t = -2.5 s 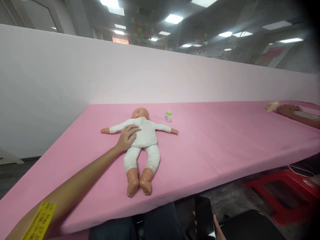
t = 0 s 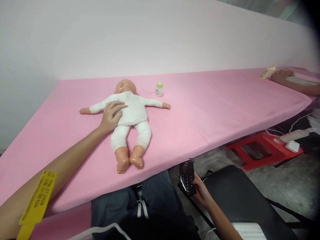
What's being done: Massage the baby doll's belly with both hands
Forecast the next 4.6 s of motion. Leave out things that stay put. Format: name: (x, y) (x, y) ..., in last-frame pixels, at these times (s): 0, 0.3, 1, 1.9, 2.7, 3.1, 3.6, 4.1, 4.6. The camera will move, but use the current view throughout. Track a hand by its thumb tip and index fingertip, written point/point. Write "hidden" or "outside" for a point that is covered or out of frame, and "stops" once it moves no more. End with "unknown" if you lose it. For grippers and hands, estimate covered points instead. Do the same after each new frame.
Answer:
right hand: (190, 181)/(185, 167) (187, 175)/(186, 170) (186, 177)/(186, 172) (195, 172)/(184, 169) unknown

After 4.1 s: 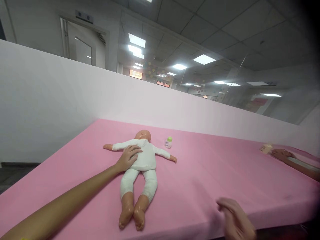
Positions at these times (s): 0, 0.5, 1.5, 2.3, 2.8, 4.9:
right hand: (214, 200)/(210, 198) (145, 156)/(145, 148) (147, 156)/(147, 154) stops

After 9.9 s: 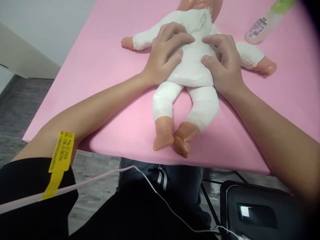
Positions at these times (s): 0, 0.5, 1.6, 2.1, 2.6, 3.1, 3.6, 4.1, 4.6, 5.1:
left hand: (182, 46)/(194, 38) (186, 44)/(186, 40) (188, 43)/(192, 40) (172, 46)/(190, 31) (174, 39)/(181, 39) (177, 44)/(191, 24) (173, 45)/(192, 21) (174, 43)/(190, 28) stops
right hand: (205, 52)/(204, 37) (215, 42)/(206, 40) (208, 51)/(210, 32) (202, 49)/(205, 24) (202, 47)/(201, 35) (195, 51)/(198, 23) (201, 46)/(201, 23) (200, 45)/(198, 26) stops

